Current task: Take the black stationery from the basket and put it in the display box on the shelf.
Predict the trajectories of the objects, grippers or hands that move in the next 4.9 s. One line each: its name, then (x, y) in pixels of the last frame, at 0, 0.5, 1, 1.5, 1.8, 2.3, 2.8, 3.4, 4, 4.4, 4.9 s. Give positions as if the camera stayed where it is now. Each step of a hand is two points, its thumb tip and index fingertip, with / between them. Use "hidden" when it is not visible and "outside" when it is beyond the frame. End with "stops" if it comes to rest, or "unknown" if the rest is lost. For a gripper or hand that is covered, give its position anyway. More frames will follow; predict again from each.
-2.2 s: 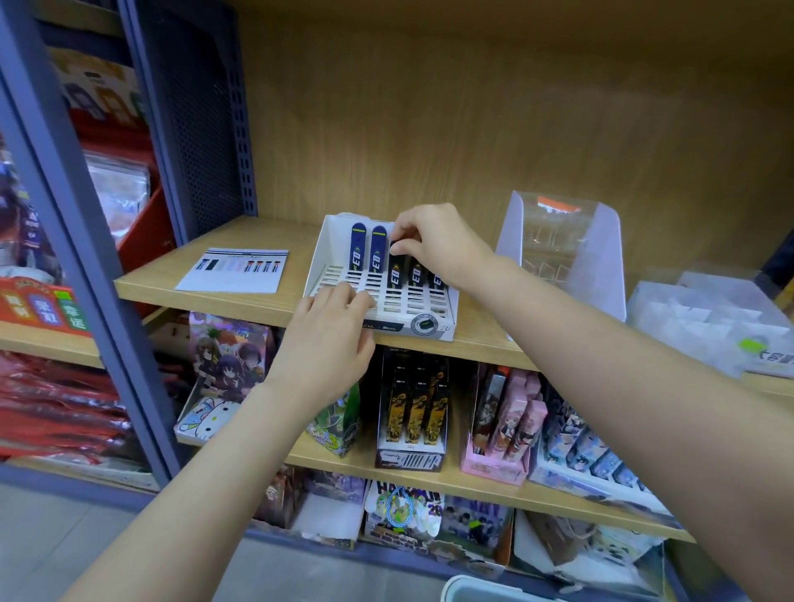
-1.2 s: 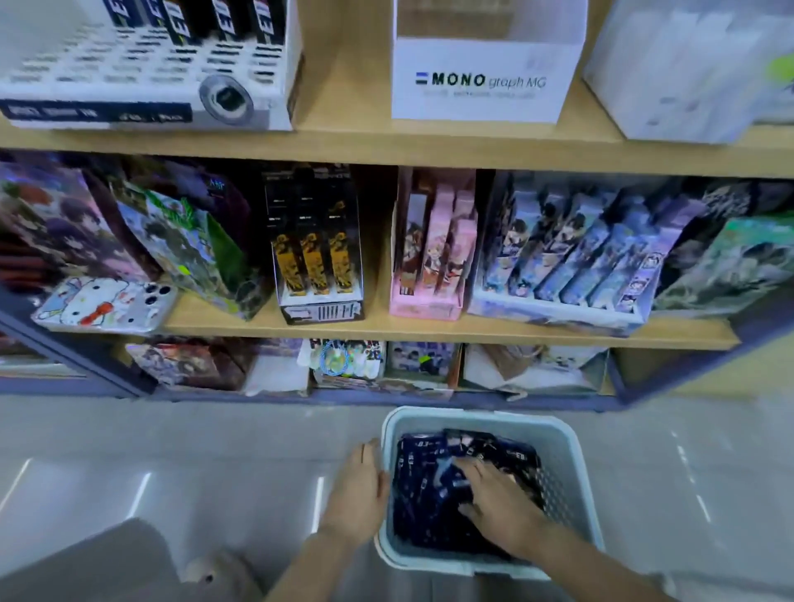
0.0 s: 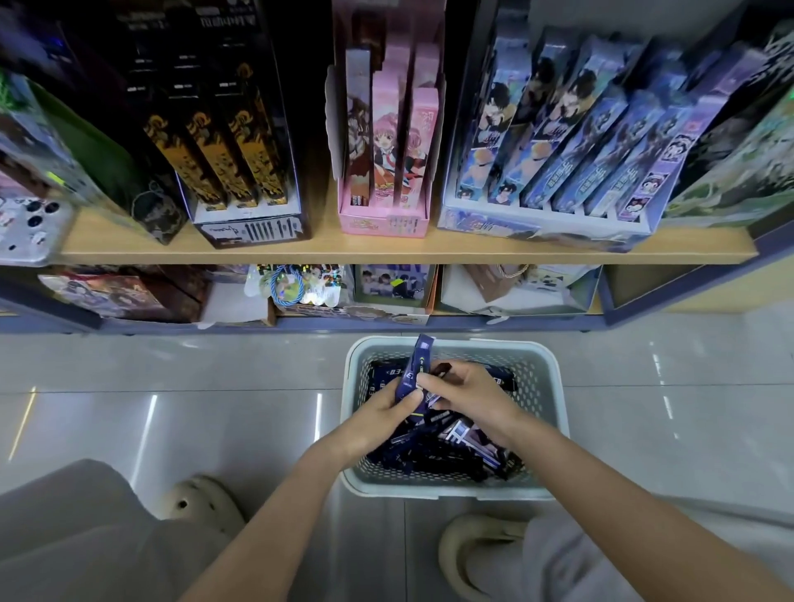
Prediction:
blue pencil lead case: (414, 369) (410, 406) (370, 397) (357, 408) (365, 396) (348, 400) (359, 391) (372, 415) (368, 403) (247, 326) outside
blue pencil lead case: hidden hidden hidden hidden (398, 414) (376, 435) (376, 428) hidden hidden (272, 318) outside
black pencil lead case: hidden hidden hidden hidden hidden hidden hidden hidden (440, 392) (474, 338) hidden
left hand: (424, 388)/(432, 373) (431, 423)/(435, 414) (370, 418)/(383, 414) (365, 432)/(371, 418) (379, 404)/(379, 414) (364, 405)/(374, 411) (374, 398)/(380, 398) (394, 423)/(385, 442) (407, 418)/(403, 434) (313, 332)/(313, 357) unknown
right hand: (416, 377)/(412, 378) (410, 395)/(416, 410) (431, 422)/(424, 386) (444, 402)/(433, 390) (401, 418)/(410, 432) (458, 379)/(459, 376) (480, 412)/(491, 382) (495, 385)/(503, 386) (406, 374)/(389, 390) (450, 289)/(403, 296) (57, 62)/outside

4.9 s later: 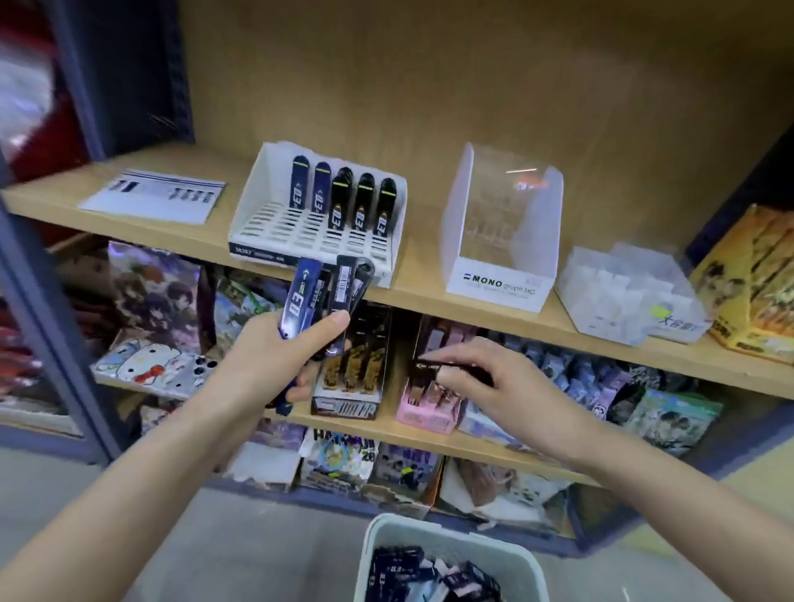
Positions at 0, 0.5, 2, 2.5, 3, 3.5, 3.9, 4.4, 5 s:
blue pencil lead case: (299, 302) (231, 272) (242, 285) (217, 278) (223, 273) (242, 281) (249, 284) stops
black pencil lead case: (449, 371) (372, 204) (369, 208) (369, 208) (369, 208) (369, 208) (369, 208) hidden hidden
black pencil lead case: (360, 285) (263, 249) (294, 275) (284, 286) (311, 256) (386, 206) (373, 208) (375, 211) (355, 212)
black pencil lead case: (341, 292) (268, 254) (287, 276) (257, 267) (267, 261) (283, 272) (289, 277) (291, 277) (298, 284)
left hand: (345, 308)/(342, 342) (278, 278)/(261, 301) (287, 290)/(280, 311) (264, 280)/(273, 303) (268, 281)/(272, 296) (282, 289)/(283, 303) (290, 293)/(290, 304) (291, 294)/(289, 304) (295, 301)/(292, 311)
right hand: (431, 368)/(414, 360) (379, 189)/(374, 186) (328, 249)/(328, 250) (324, 291)/(329, 283) (346, 265)/(330, 269) (398, 209)/(412, 181) (393, 195)/(395, 195) (397, 192)/(387, 186) (386, 189)/(380, 195)

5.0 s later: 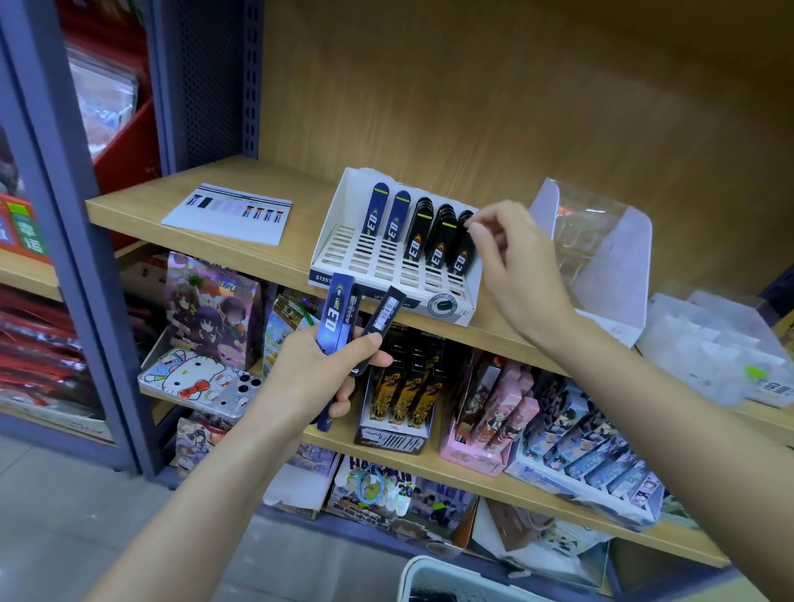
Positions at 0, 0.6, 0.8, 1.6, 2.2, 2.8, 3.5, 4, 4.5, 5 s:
blue pencil lead case: (335, 317) (297, 296) (288, 294) (314, 307) (310, 306) (299, 303) (295, 304) (330, 312) (340, 317) (344, 310)
black pencil lead case: (382, 318) (390, 304) (377, 324) (459, 230) (425, 240) (418, 237) stops
black pencil lead case: (351, 317) (319, 293) (312, 290) (338, 303) (343, 304) (347, 306) (384, 293) (376, 338) (459, 261) (461, 233)
left hand: (375, 335)/(372, 344) (345, 301)/(347, 322) (341, 313)/(342, 310) (350, 318)/(337, 327) (351, 313)/(343, 334) (342, 314)/(336, 325) (344, 304)/(317, 343) (350, 302)/(346, 338) (337, 311)/(342, 347) (343, 310)/(357, 328)
right hand: (477, 223)/(467, 228) (401, 303)/(404, 302) (389, 344)/(389, 334) (465, 218)/(473, 208) (431, 213)/(419, 207) (423, 213)/(423, 207) (414, 288)/(407, 297) (381, 342)/(369, 333) (451, 256)/(434, 268) (451, 227)/(465, 213)

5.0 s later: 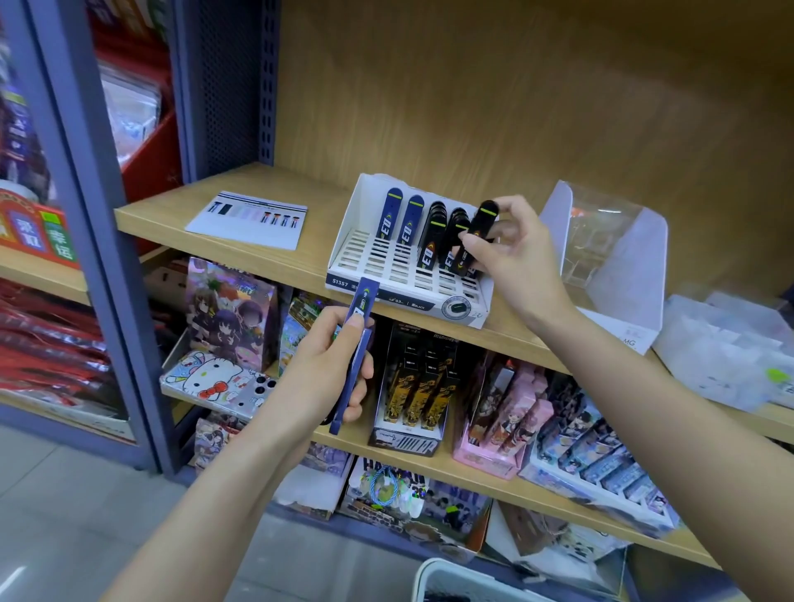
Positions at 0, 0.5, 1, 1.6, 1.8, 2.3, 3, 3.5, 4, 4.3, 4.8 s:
blue pencil lead case: (360, 313) (360, 314) (357, 317) (370, 312) (384, 337) (387, 317) (399, 191) (370, 203) (368, 201) (361, 205) (361, 206)
blue pencil lead case: (344, 397) (339, 401) (339, 402) (340, 403) (348, 414) (331, 344) (298, 352) (284, 323) (292, 318) (301, 318) (308, 311)
black pencil lead case: (474, 237) (468, 245) (459, 250) (449, 249) stops
black pencil lead case: hidden hidden hidden hidden hidden hidden (281, 355) (263, 331) (270, 323) stops
left hand: (359, 313)/(373, 330) (362, 316)/(373, 338) (353, 321)/(371, 338) (368, 318)/(379, 347) (384, 332)/(393, 359) (372, 312)/(356, 332) (300, 322)/(289, 324) (281, 293)/(298, 314) (295, 293)/(302, 286) (304, 292)/(312, 282) (323, 303)/(312, 302)
right hand: (464, 232)/(478, 217) (465, 238)/(476, 224) (467, 229)/(465, 214) (464, 224)/(457, 226) (397, 295)/(391, 308) (411, 327)/(407, 325) (406, 182)/(413, 164) (375, 184)/(369, 183) (378, 177)/(376, 162) (368, 184)/(363, 176) (339, 181)/(336, 198)

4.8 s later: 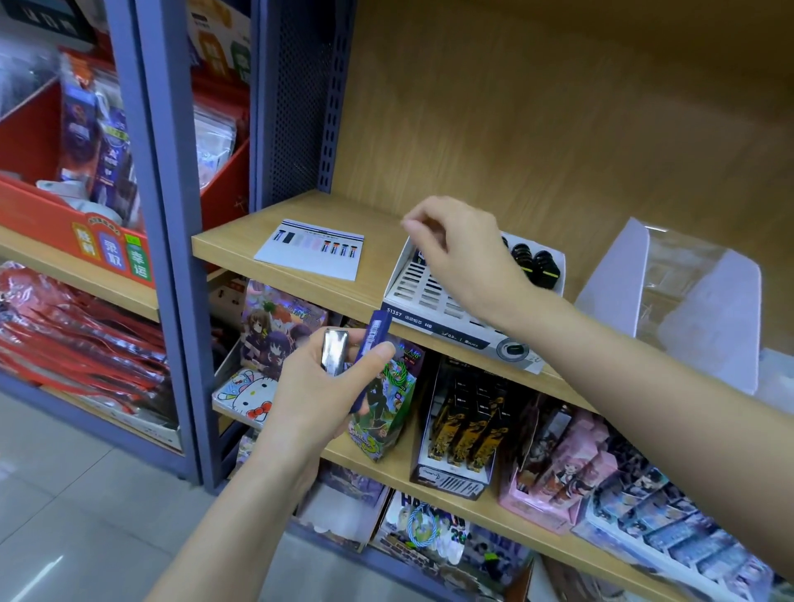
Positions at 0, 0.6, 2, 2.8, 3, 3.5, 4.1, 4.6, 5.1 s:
blue pencil lead case: (371, 348) (417, 324) (429, 239) stops
black pencil lead case: (334, 356) (347, 391) (345, 347) (349, 355) (380, 335) (418, 354) (569, 292) (544, 292) (534, 297)
left hand: (387, 341)/(375, 338) (370, 318)/(399, 345) (346, 325)/(355, 333) (330, 334)/(351, 340) (379, 341)/(377, 331) (404, 336)/(399, 317) (463, 367)/(465, 333) (459, 363)/(462, 331) (458, 360)/(461, 331)
right hand: (408, 218)/(403, 233) (441, 332)/(438, 327) (435, 214)/(435, 211) (418, 205)/(414, 201) (381, 276)/(384, 310) (434, 387)/(443, 372) (593, 265)/(579, 273) (552, 275)/(554, 267) (564, 285)/(561, 248)

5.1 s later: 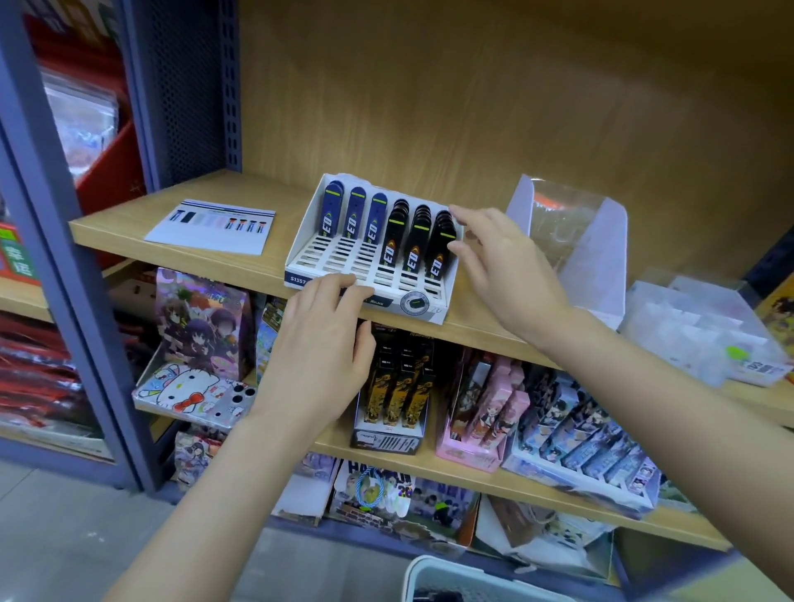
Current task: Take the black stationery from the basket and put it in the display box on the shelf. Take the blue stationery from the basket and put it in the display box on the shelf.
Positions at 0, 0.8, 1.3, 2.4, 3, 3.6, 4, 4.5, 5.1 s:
left hand: (361, 318)/(364, 291) (408, 587)/(407, 554) outside/(401, 591) outside outside outside outside outside outside
right hand: (454, 236)/(450, 202) outside outside (492, 601)/outside outside outside outside outside outside

